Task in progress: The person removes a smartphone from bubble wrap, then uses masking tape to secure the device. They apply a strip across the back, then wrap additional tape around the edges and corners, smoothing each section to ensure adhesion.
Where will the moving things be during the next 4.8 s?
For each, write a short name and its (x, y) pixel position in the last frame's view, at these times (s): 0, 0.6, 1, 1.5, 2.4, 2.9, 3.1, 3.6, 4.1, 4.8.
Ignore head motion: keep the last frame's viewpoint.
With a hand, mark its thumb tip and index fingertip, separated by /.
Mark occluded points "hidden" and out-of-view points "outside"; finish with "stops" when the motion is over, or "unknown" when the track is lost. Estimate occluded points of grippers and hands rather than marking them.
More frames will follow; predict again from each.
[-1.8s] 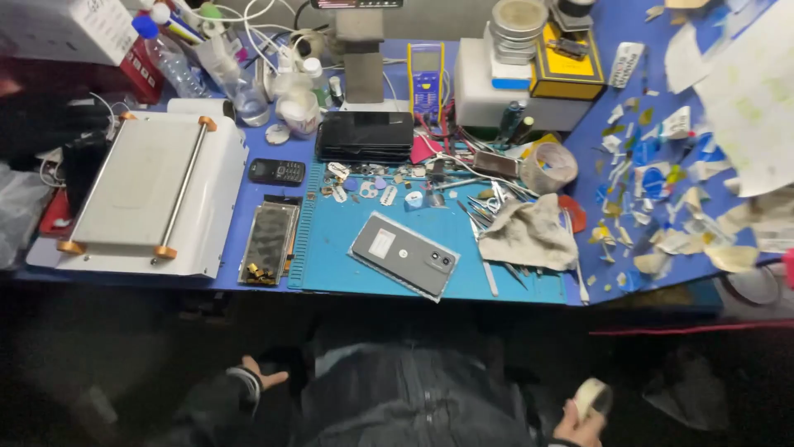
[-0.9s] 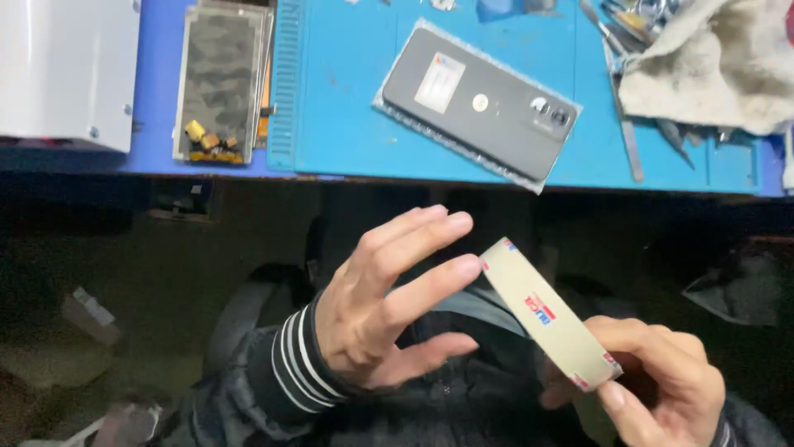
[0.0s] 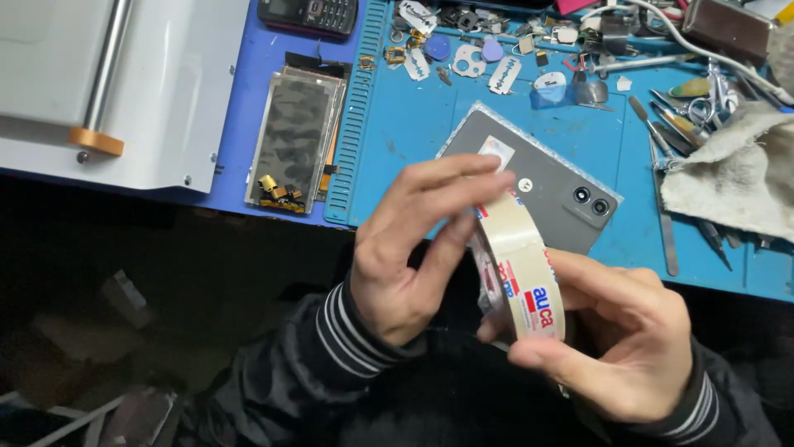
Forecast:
roll of masking tape: (519, 273) (559, 224) (576, 225) (534, 219) (492, 230) (461, 216) (449, 214) (425, 218) (390, 247) (399, 236)
left hand: (473, 227)/(504, 188) (495, 249)/(498, 232) (481, 227)/(472, 217) (431, 234)/(424, 219) (420, 237)/(410, 233) (372, 236)/(379, 219) (357, 234)/(363, 230) (342, 242)/(327, 260) (332, 273)/(321, 282) (339, 287)/(313, 253)
right hand: (522, 365)/(516, 265) (498, 303)/(519, 248) (490, 278)/(507, 242) (460, 276)/(471, 240) (437, 310)/(457, 256) (412, 290)/(419, 238) (400, 284)/(402, 233) (370, 303)/(379, 254) (386, 336)/(373, 267) (397, 312)/(382, 243)

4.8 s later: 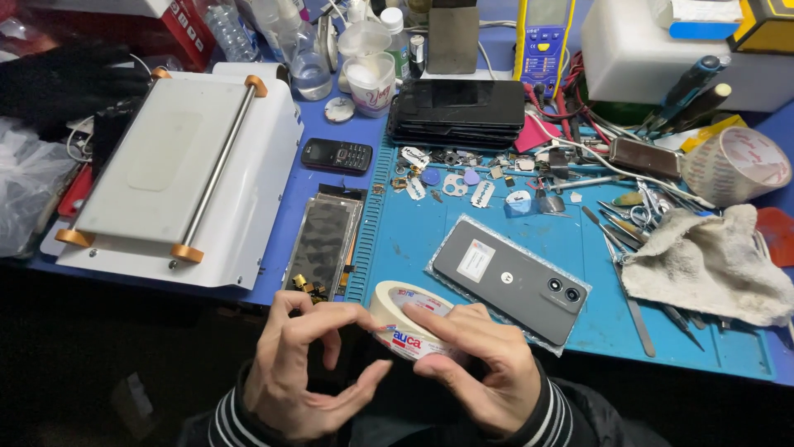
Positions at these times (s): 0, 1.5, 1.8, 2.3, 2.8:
roll of masking tape: (418, 323) (463, 317) (417, 281) (407, 271) (396, 266)
left hand: (370, 357)/(354, 321) outside (373, 446)/outside (393, 406)/(393, 411) (502, 391)/(505, 361)
right hand: (419, 376)/(406, 316) (485, 343)/(469, 278) (375, 331)/(369, 294) (388, 322)/(381, 295) (506, 384)/(491, 384)

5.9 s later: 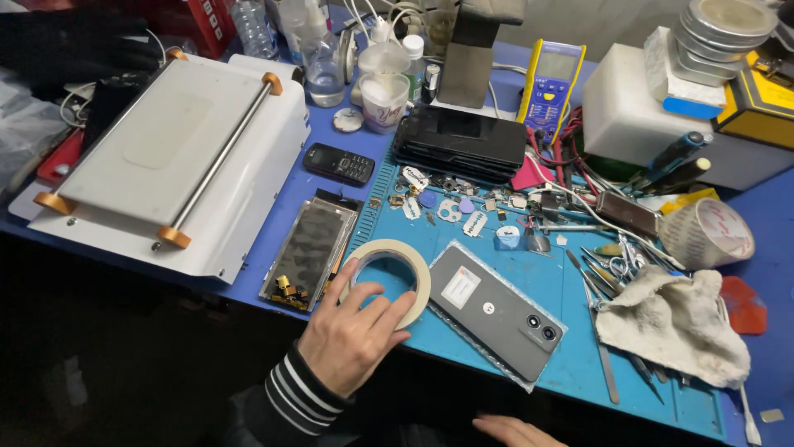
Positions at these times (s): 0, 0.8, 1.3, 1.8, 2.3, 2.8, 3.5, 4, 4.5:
roll of masking tape: (387, 284) (389, 312) (416, 311) (420, 301) (410, 307) (409, 318) (435, 310) (440, 287) (440, 296)
left hand: (405, 325)/(409, 287) (315, 271)/(336, 251) (381, 281)/(385, 247) (390, 284)/(380, 240) (423, 309)/(432, 280) (393, 280)/(399, 254) (419, 295)/(414, 274) (411, 307)/(408, 280) (405, 306)/(400, 284)

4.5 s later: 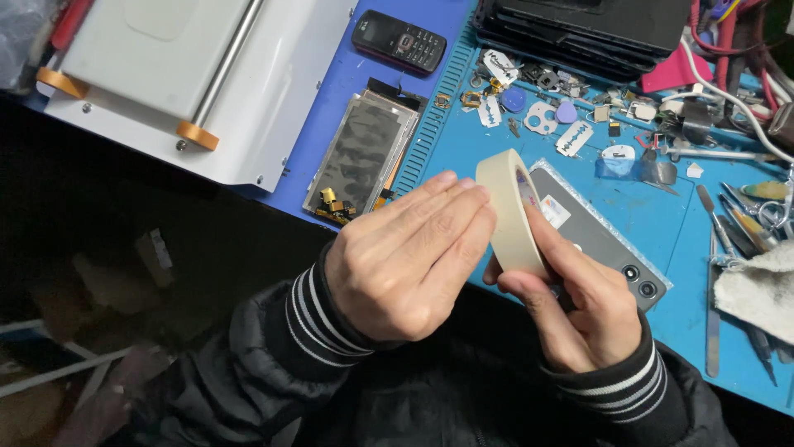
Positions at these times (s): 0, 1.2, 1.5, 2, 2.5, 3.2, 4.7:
roll of masking tape: (514, 217) (521, 216) (522, 223) (517, 230) (503, 231) (495, 241) (480, 244)
left hand: (486, 238)/(484, 209) (485, 257)/(490, 224) (475, 238)/(487, 210) (485, 247)/(485, 230) (474, 248)/(475, 228) (452, 239)/(469, 227) (450, 235)/(451, 220)
right hand: (506, 283)/(519, 209) (494, 282)/(511, 207) (520, 285)/(519, 209) (511, 286)/(508, 209) (504, 290)/(501, 216) (498, 292)/(491, 220) (483, 295)/(475, 219)

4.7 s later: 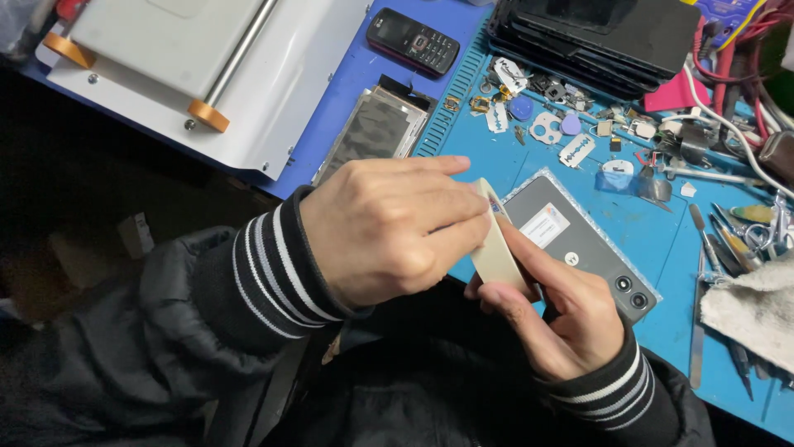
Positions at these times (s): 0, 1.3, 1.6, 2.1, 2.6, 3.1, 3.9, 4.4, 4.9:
roll of masking tape: (498, 243) (492, 242) (489, 240) (486, 239) (484, 238) (485, 219) (483, 260) (529, 218) (552, 308)
left hand: (475, 230)/(476, 217) (471, 220)/(458, 233) (481, 220)/(465, 230) (477, 227)/(470, 227) (472, 193)/(472, 192) (487, 218)/(475, 208) (421, 211)/(430, 202) (432, 277)/(410, 105) (478, 293)/(525, 245)
right hand: (493, 296)/(491, 221) (487, 290)/(490, 220) (482, 287)/(486, 217) (478, 286)/(484, 214) (478, 282)/(485, 211) (471, 279)/(486, 207) (456, 339)/(466, 262) (465, 279)/(513, 219) (586, 325)/(630, 268)

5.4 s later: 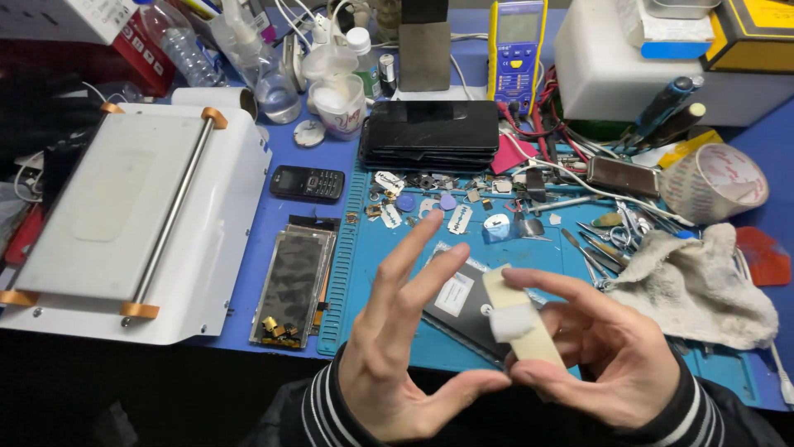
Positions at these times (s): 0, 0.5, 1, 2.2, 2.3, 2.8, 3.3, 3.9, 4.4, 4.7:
roll of masking tape: (524, 330) (567, 299) (721, 364) (660, 306) (661, 307) (651, 302) (636, 300) (638, 300) (635, 297) (633, 293)
gray Motorola smartphone: (475, 308) (475, 308) (475, 308) (506, 331) (507, 331) (503, 324) (492, 331) (491, 337) (492, 351) (489, 360)
clear bubble wrap sleeve: (474, 308) (474, 308) (474, 308) (534, 316) (535, 314) (527, 303) (515, 308) (516, 317) (505, 334) (493, 326)
left hand: (501, 375)/(463, 254) (544, 305)/(546, 288) (476, 312)/(479, 275) (484, 372)/(514, 286) (485, 371)/(515, 284) (468, 368)/(510, 269) (458, 346)/(492, 282) (467, 336)/(487, 299) (485, 318)/(491, 317) (483, 339)/(474, 343)
right hand: (525, 379)/(511, 271) (561, 351)/(561, 284) (727, 419)/(707, 381) (738, 294)/(691, 268) (729, 291)/(678, 267) (720, 282)/(686, 263) (702, 275)/(679, 261) (703, 274)/(681, 261) (703, 270)/(680, 256) (695, 263)/(673, 254)

